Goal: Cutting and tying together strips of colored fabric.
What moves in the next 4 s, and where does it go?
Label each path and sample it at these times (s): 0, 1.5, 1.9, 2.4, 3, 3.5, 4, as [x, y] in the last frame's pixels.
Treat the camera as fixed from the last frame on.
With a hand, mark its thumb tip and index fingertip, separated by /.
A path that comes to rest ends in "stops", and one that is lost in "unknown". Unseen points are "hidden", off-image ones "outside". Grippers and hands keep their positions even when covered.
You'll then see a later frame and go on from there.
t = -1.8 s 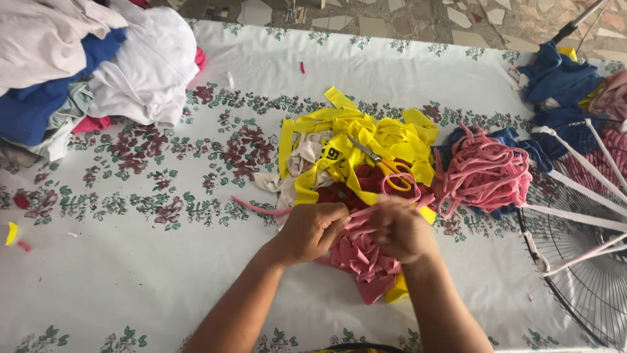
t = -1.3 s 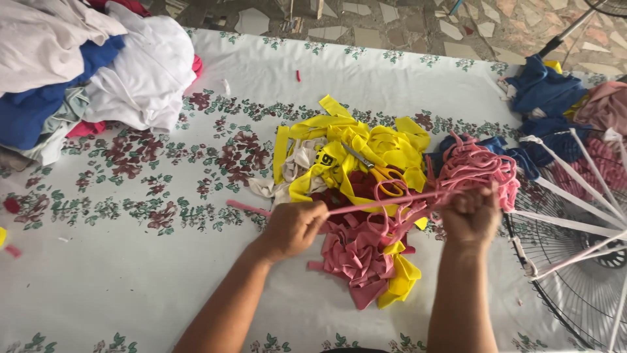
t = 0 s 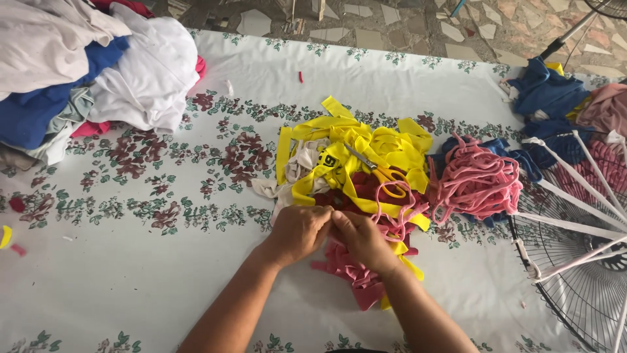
thin pink fabric cord: [392, 214] [394, 204] [389, 199] [387, 207] [517, 118] [532, 128] [464, 172]
flat pink fabric strip: hidden hidden hidden hidden [370, 233] [362, 238] [350, 225]
left hand: [330, 218]/[329, 221] [349, 224]/[328, 245] [327, 202]/[321, 221] [346, 232]/[359, 218] [343, 254]/[370, 239] [342, 254]/[343, 255] [344, 231]/[347, 223]
right hand: [335, 211]/[329, 230] [456, 179]/[454, 185] [422, 177]/[413, 182] [395, 199]/[394, 187] [544, 110]/[538, 108] [563, 118]/[545, 115] [459, 141]/[461, 125]

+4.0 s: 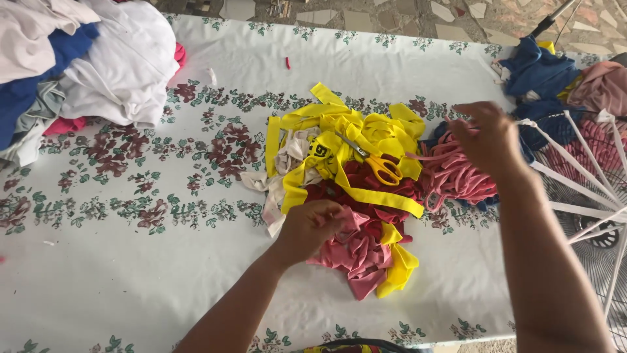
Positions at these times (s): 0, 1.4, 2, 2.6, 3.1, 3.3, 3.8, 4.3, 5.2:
flat pink fabric strip: [345, 220] [330, 205] [334, 212] [330, 209] [322, 215] [325, 215] [325, 215] [325, 214] [332, 218]
left hand: [339, 226]/[342, 218] [325, 196]/[327, 200] [335, 213]/[336, 202] [324, 197]/[324, 195] [323, 199]/[321, 198] [322, 202]/[318, 190] [322, 204]/[315, 175] [326, 206]/[313, 174] [337, 214]/[333, 203]
right hand: [453, 129]/[454, 112] [344, 198]/[335, 189] [335, 210]/[342, 188] [333, 201]/[337, 194] [329, 205]/[326, 198] [334, 203]/[330, 196] [331, 205]/[327, 201] [340, 209]/[332, 200] [338, 203]/[338, 199]

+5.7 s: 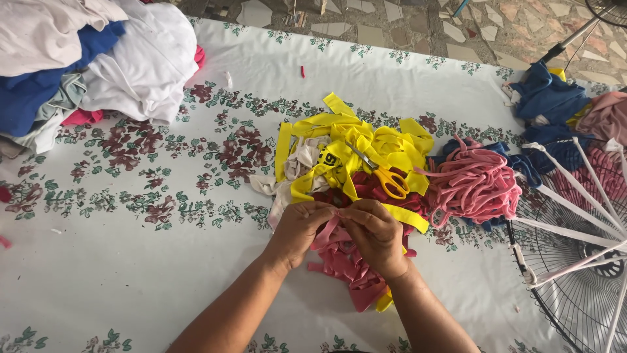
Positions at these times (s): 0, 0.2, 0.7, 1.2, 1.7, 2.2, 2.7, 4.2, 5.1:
yellow-handled scissors: [379, 173] [379, 173] [379, 173] [382, 171] [389, 204] [367, 215] [368, 216] [365, 214] [357, 202]
left hand: [334, 212]/[337, 211] [331, 211]/[334, 211] [330, 209]/[332, 208] [333, 214]/[332, 207] [331, 210]/[330, 207] [335, 220]/[334, 214] [330, 220]/[329, 217] [329, 215]/[329, 211] [335, 210]/[327, 201]
right hand: [342, 217]/[338, 211] [342, 217]/[337, 213] [348, 214]/[341, 208] [399, 195]/[391, 170] [408, 227]/[391, 194] [381, 237]/[363, 210] [385, 232]/[369, 209] [383, 239]/[368, 209] [337, 213]/[344, 187]

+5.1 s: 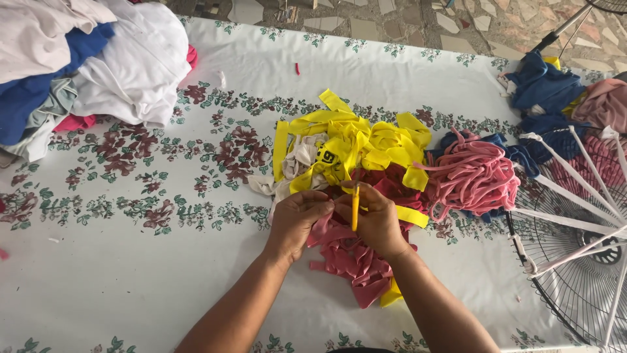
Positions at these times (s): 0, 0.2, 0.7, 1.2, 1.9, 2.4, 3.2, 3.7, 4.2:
yellow-handled scissors: [356, 198] [366, 185] [357, 190] [356, 189] [345, 198] [349, 195] [389, 169] [388, 172] [407, 176]
flat pink fabric strip: [325, 227] [329, 223] [328, 224] [329, 228] [329, 226] [334, 221] [290, 198] [232, 204] [253, 203]
left hand: [334, 207]/[326, 198] [339, 214]/[333, 202] [329, 204]/[329, 201] [334, 206]/[336, 204] [334, 217]/[332, 209] [331, 209]/[331, 219] [277, 177]/[275, 178] [303, 184]/[300, 180] [328, 226]/[326, 208]
right hand: [336, 210]/[342, 184] [340, 204]/[348, 182] [333, 211]/[343, 183] [336, 214]/[343, 189] [337, 221]/[341, 192] [342, 208]/[347, 188] [393, 197]/[402, 167] [391, 187]/[397, 173] [333, 219]/[331, 217]

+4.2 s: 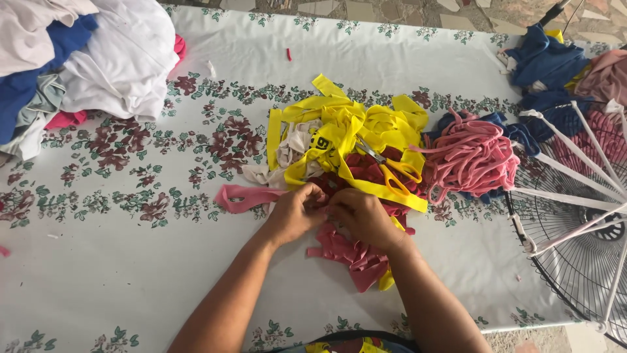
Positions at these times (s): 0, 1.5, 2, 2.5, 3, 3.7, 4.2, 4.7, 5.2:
flat pink fabric strip: [250, 197] [248, 195] [244, 200] [241, 202] [231, 200] [231, 202] [244, 195] [246, 195] [250, 194]
bunch of pink fabric strips: [353, 254] [351, 256] [360, 126] [308, 132] [320, 159] [316, 164] [314, 167] [319, 164] [321, 161]
left hand: [327, 218]/[324, 200] [311, 185]/[305, 182] [310, 184]/[303, 184] [295, 177]/[294, 177] [271, 165]/[268, 164] [275, 168]/[269, 163] [316, 186]/[302, 172] [316, 187]/[301, 178] [323, 190]/[311, 185]
right hand: [331, 212]/[329, 209] [376, 280]/[336, 237] [388, 129]/[383, 121] [342, 118]/[336, 114] [357, 149]/[349, 136] [331, 143]/[326, 139] [324, 184]/[326, 169] [331, 184]/[329, 179] [328, 190]/[321, 188]

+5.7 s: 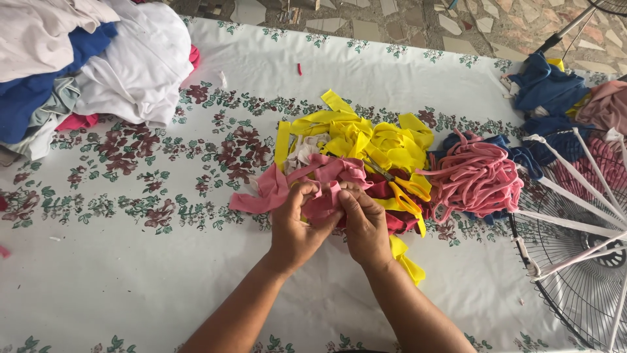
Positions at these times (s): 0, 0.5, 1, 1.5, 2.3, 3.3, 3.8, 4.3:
yellow-handled scissors: [394, 181] [394, 181] [394, 181] [394, 181] [394, 181] [394, 181] [398, 181] [421, 180]
left hand: [342, 210]/[320, 194] [334, 200]/[316, 188] [332, 201]/[317, 191] [334, 205]/[321, 195] [337, 205]/[323, 193] [323, 192]/[309, 188] [328, 199]/[313, 194] [333, 206]/[320, 200]
right hand: [345, 194]/[334, 200] [338, 194]/[329, 192] [336, 192]/[334, 181] [339, 197]/[336, 187] [340, 198]/[343, 184] [333, 202]/[331, 181] [409, 201]/[407, 179] [441, 195]/[431, 180]

